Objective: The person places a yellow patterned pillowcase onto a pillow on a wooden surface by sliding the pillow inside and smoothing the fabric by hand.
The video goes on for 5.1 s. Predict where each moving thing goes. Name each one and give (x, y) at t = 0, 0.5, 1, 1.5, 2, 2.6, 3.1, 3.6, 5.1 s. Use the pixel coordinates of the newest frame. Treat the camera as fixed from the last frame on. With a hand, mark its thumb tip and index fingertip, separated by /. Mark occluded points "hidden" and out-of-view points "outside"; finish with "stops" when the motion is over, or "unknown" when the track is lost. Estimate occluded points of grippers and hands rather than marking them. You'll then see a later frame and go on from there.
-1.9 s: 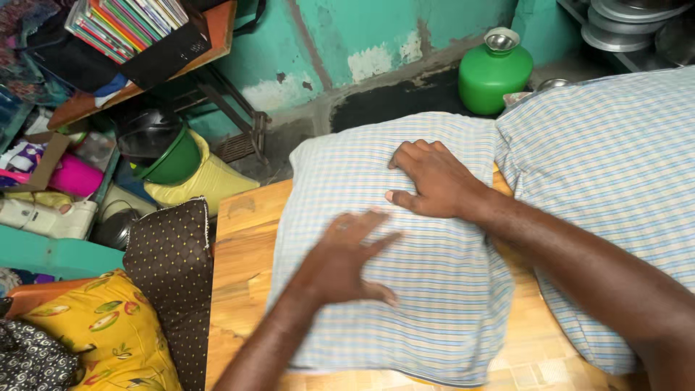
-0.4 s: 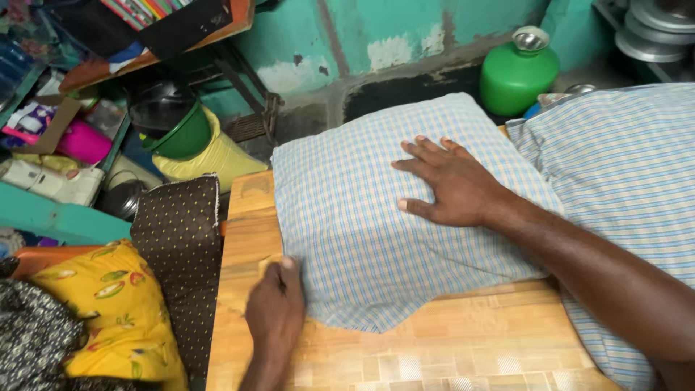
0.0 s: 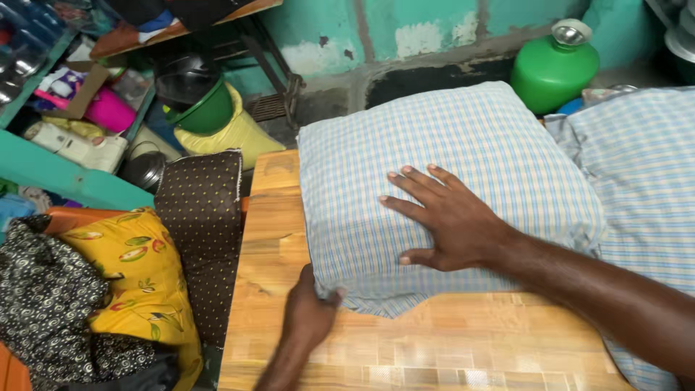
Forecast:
small pillow in blue checked pillowcase: (440, 195) (432, 187) (431, 197) (432, 203) (437, 200) (425, 202) (427, 200) (431, 204) (434, 244)
left hand: (336, 288)/(320, 263) (283, 247)/(286, 236) (283, 300)/(278, 286) (311, 156)/(292, 170) (295, 165)/(290, 171) (298, 156)/(289, 168) (294, 120)/(288, 128) (309, 112)/(300, 112) (467, 183)/(450, 150)
right hand: (403, 266)/(379, 197) (401, 254)/(387, 208) (395, 232)/(406, 211) (347, 202)/(347, 158) (354, 208)/(352, 166) (390, 138)/(402, 103) (392, 138)/(401, 105) (392, 138)/(404, 106) (466, 187)/(467, 146)

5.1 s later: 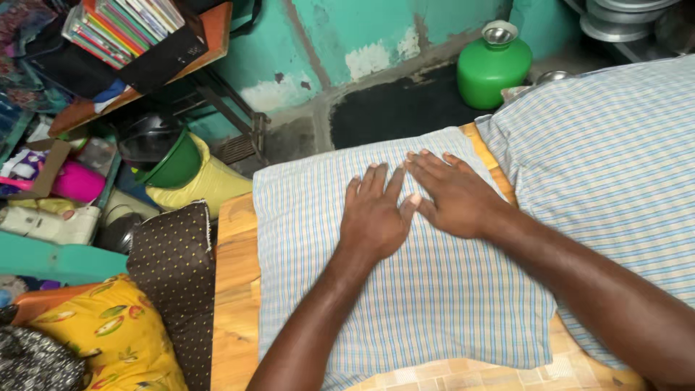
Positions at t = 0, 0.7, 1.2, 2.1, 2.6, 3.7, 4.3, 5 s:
small pillow in blue checked pillowcase: (393, 258) (401, 259) (397, 253) (389, 248) (387, 237) (387, 226) (380, 224) (380, 211)
left hand: (412, 197)/(393, 168) (406, 198)/(381, 169) (412, 202)/(388, 172) (450, 306)/(433, 263) (364, 336)/(332, 259) (306, 314)/(285, 269) (274, 278)/(271, 270) (273, 290)/(278, 279)
right hand: (413, 200)/(408, 162) (442, 160)/(450, 131) (418, 216)/(412, 176) (446, 318)/(404, 238) (425, 305)/(395, 248) (364, 296)/(315, 268) (366, 277)/(332, 251) (503, 275)/(471, 225)

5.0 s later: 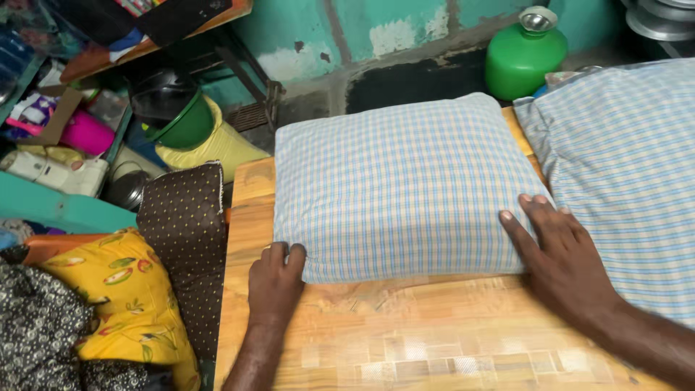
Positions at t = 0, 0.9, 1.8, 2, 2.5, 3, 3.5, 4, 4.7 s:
small pillow in blue checked pillowcase: (407, 190) (409, 196) (422, 203) (426, 209) (418, 212) (408, 208) (409, 209) (411, 210) (407, 217)
left hand: (289, 262)/(296, 251) (406, 149)/(370, 117) (418, 163)/(387, 130) (451, 158)/(436, 128) (385, 149)/(358, 134) (422, 145)/(415, 120) (431, 136)/(417, 116) (431, 134)/(416, 113) (398, 112)/(370, 131)
right hand: (530, 265)/(503, 211) (452, 215)/(450, 165) (429, 159)/(433, 123) (433, 158)/(433, 127) (436, 157)/(433, 129) (432, 156)/(426, 128) (453, 128)/(464, 116) (460, 99)/(456, 117) (454, 106)/(464, 131)

